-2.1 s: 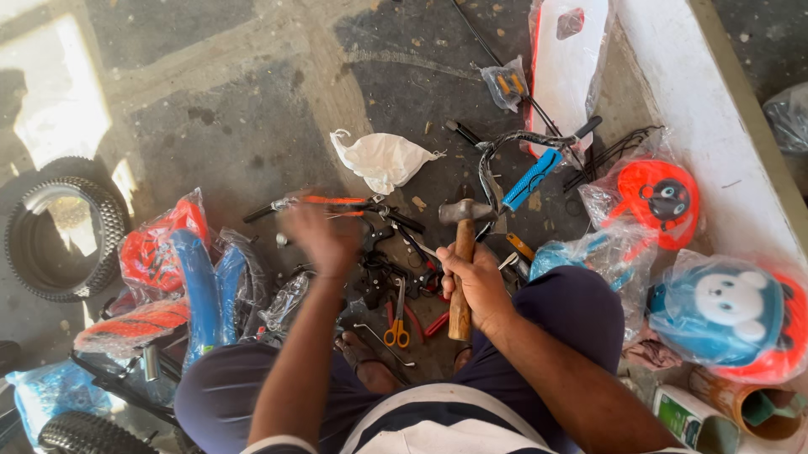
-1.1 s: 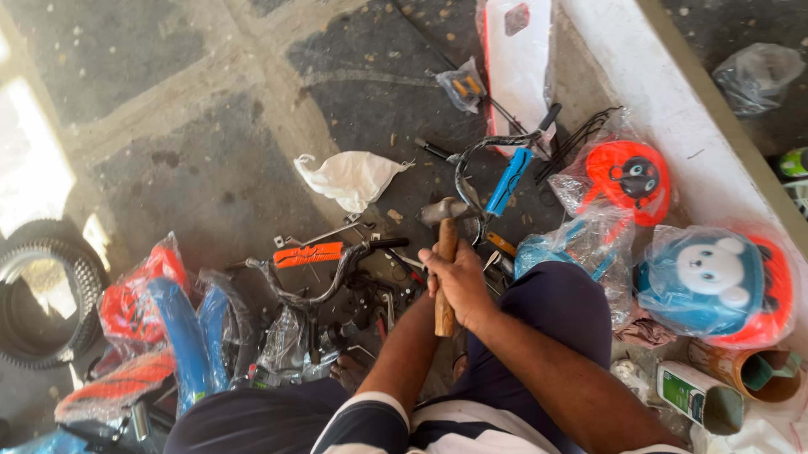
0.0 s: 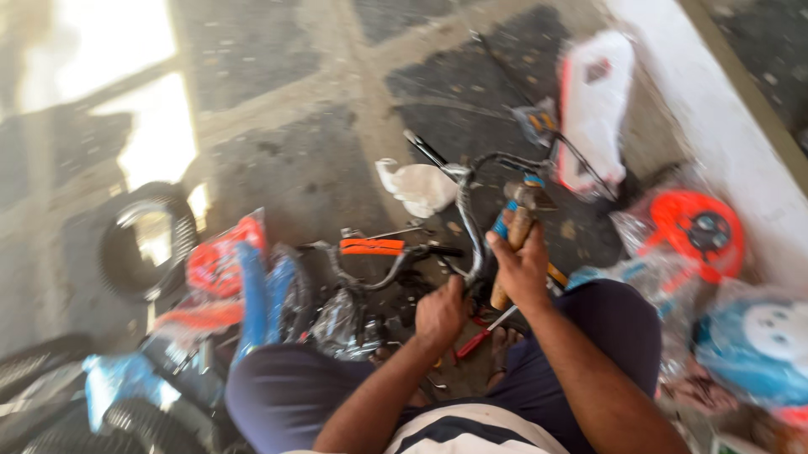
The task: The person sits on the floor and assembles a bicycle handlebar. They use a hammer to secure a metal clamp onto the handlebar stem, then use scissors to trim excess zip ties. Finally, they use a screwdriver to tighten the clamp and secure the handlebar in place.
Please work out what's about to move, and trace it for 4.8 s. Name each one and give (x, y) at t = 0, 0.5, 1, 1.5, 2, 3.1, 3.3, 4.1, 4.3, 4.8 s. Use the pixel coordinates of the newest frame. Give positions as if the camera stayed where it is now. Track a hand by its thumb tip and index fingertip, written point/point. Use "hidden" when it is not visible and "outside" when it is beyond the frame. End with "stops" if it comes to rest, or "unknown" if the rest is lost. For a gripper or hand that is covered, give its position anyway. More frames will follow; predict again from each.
wooden-handled hammer: (520, 227) (479, 229) (444, 256) (441, 254) (441, 256) (438, 258) (434, 253) (444, 253) (442, 257) (441, 246)
handlebar with blue pad: (486, 208) (457, 249) (397, 285) (391, 282) (387, 283) (386, 290) (385, 294) (397, 281) (393, 287) (388, 281)
left hand: (471, 295)/(458, 290) (463, 345)/(448, 328) (338, 230)/(324, 210) (346, 236)/(327, 222) (337, 238)/(332, 227) (341, 239)/(334, 231) (326, 238)/(318, 216) (395, 244)/(399, 243) (392, 246)/(397, 250) (392, 252)/(393, 260)
right hand: (491, 234)/(512, 211) (452, 242)/(466, 217) (425, 280)/(421, 252) (421, 280)/(419, 249) (419, 280)/(422, 253) (418, 285)/(419, 257) (418, 280)/(420, 254) (426, 268)/(425, 252) (425, 272)/(424, 255) (414, 263)/(430, 243)

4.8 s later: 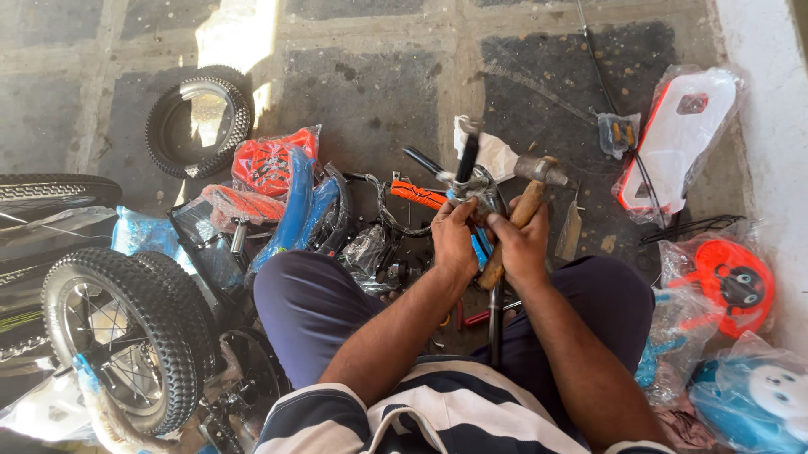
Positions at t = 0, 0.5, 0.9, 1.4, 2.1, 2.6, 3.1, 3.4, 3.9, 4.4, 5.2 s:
wooden-handled hammer: (525, 207) (513, 210) (506, 211) (508, 216) (508, 220) (505, 220) (505, 222) (508, 221) (506, 221) (500, 222) (491, 219)
handlebar with blue pad: (480, 212) (470, 219) (462, 224) (460, 231) (463, 236) (458, 238) (459, 239) (462, 238) (457, 239) (454, 244) (438, 239)
left hand: (472, 200)/(471, 207) (460, 199)/(462, 199) (448, 198)/(445, 196) (443, 203)/(443, 196) (441, 202)/(438, 199) (437, 203)/(436, 192) (444, 207)/(441, 199) (446, 204)/(443, 197) (436, 201)/(430, 203) (444, 205)/(443, 193) (438, 200)/(439, 212)
right hand: (493, 214)/(514, 201) (494, 204)/(497, 200) (486, 216)/(488, 209) (491, 223)/(488, 217) (491, 219)/(491, 214) (488, 222)/(488, 217) (489, 222)/(488, 216) (491, 217)/(492, 212) (485, 222)/(491, 215) (480, 225)/(486, 220) (470, 227)/(476, 209)

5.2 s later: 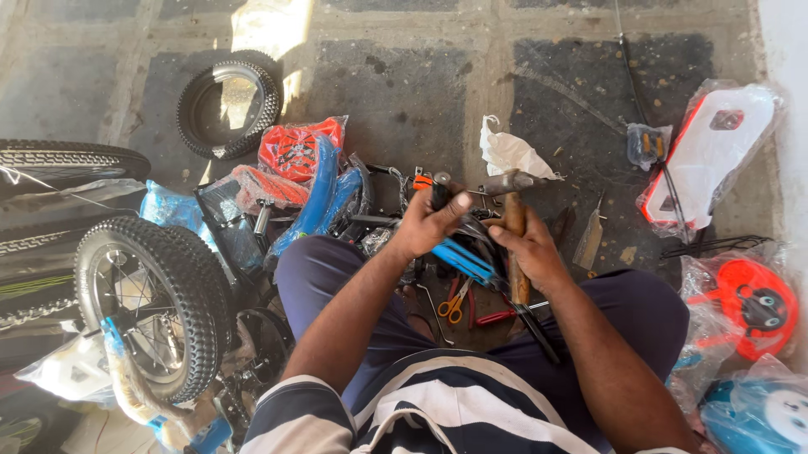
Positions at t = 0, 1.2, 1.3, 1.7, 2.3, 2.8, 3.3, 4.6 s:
wooden-handled hammer: (515, 221) (396, 297) (345, 296) (418, 257) (431, 277) (471, 281) (456, 274) (446, 215)
handlebar with blue pad: (461, 237) (398, 239) (395, 235) (402, 242) (401, 242) (400, 237) (401, 235) (402, 215)
left hand: (464, 198)/(464, 210) (459, 214)/(453, 215) (460, 214)/(453, 216) (458, 216)/(448, 222) (468, 225)/(457, 210) (470, 225)/(459, 200) (472, 231)/(460, 197) (471, 227)/(460, 192)
right hand: (494, 227)/(500, 209) (532, 336)/(525, 299) (507, 327)/(501, 283) (555, 328)/(552, 274) (532, 339)/(530, 293) (549, 353)/(552, 299) (543, 321)/(536, 275) (558, 298)/(547, 267)

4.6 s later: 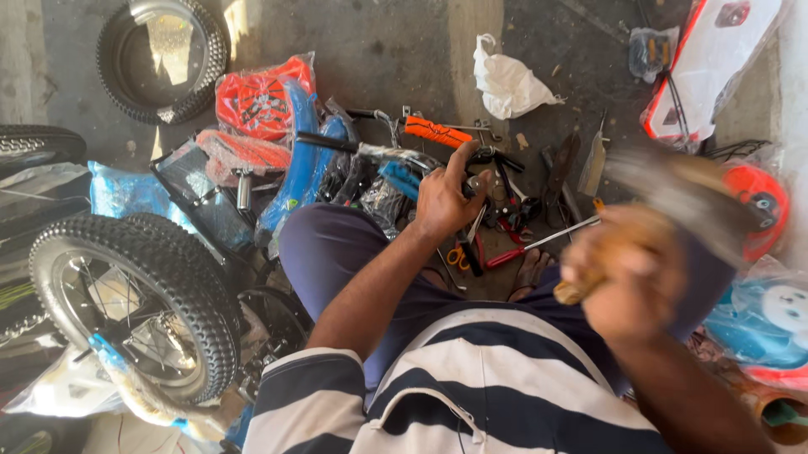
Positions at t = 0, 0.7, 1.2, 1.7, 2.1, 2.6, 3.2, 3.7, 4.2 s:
wooden-handled hammer: (631, 240) (511, 232) (530, 220) (583, 202) (557, 211) (525, 162) (548, 195) stops
handlebar with blue pad: (407, 174) (410, 175) (404, 180) (407, 172) (409, 174) (445, 203) (463, 172) (470, 180) (445, 156)
left hand: (487, 179)/(472, 140) (487, 181)/(470, 141) (483, 182)/(468, 141) (482, 182)/(464, 140) (482, 185)/(467, 140) (456, 156)/(457, 166) (462, 159)/(453, 167) (488, 160)/(477, 155) (441, 134)/(432, 138)
right hand: (640, 270)/(612, 230) (519, 249)/(506, 237) (528, 237)/(514, 215) (571, 235)/(558, 207) (549, 240)/(536, 209) (519, 181)/(532, 173) (492, 193)/(496, 180) (481, 216)/(488, 205) (534, 226)/(528, 216)

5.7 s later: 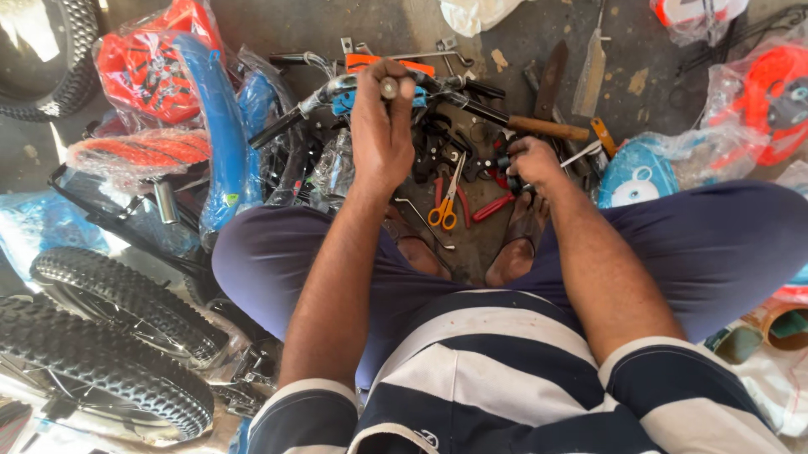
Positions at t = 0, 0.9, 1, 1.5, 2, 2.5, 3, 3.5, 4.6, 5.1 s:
handlebar with blue pad: (379, 97) (387, 101) (389, 104) (389, 99) (395, 97) (402, 108) stops
small black clamp: (508, 170) hidden hidden hidden hidden (499, 131) (473, 146) (473, 137) (450, 143) (442, 142)
left hand: (407, 84)/(399, 73) (397, 87)/(392, 82) (404, 88)/(398, 84) (411, 93)/(399, 84) (435, 110)/(428, 98) (426, 200)/(433, 189) (485, 163)/(483, 143) (480, 155)/(476, 134) (471, 160)/(442, 126) (461, 151)/(437, 127)
right hand: (510, 173)/(510, 152) (504, 178)/(513, 168) (482, 200)/(490, 186) (505, 181)/(516, 169) (519, 179)/(527, 157) (498, 156)/(490, 118) (476, 178)/(480, 145) (533, 160)/(537, 151) (513, 169)/(511, 164) (511, 169)/(510, 167)

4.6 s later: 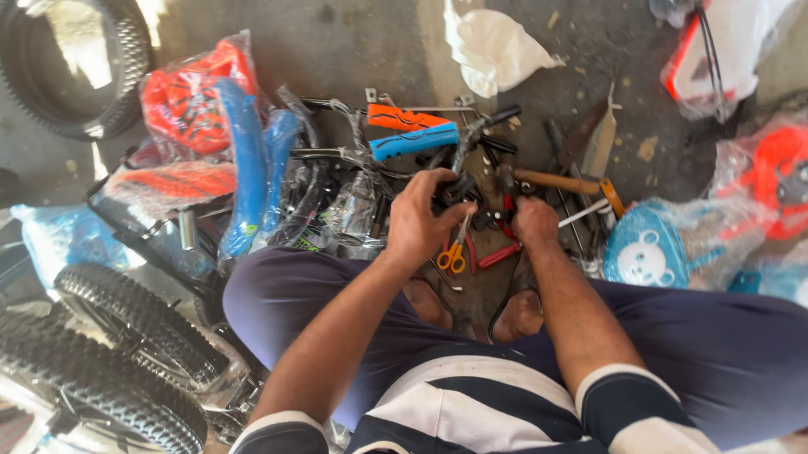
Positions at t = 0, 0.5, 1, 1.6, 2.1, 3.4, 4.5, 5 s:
small black clamp: (454, 192) (447, 191) (441, 180) (444, 180) (459, 184) (492, 218) (471, 217) (441, 193)
left hand: (473, 209)/(449, 175) (465, 201)/(444, 177) (454, 189)/(456, 174) (461, 190)/(453, 173) (470, 194)/(457, 165) (501, 245)/(490, 206) (486, 220)/(467, 207) (443, 187)/(445, 178)
right hand: (521, 213)/(519, 208) (518, 213)/(517, 211) (514, 213)/(515, 213) (516, 216)/(516, 214) (512, 168)/(507, 159) (508, 233)/(518, 202) (549, 191)/(547, 183) (513, 213)/(521, 205)

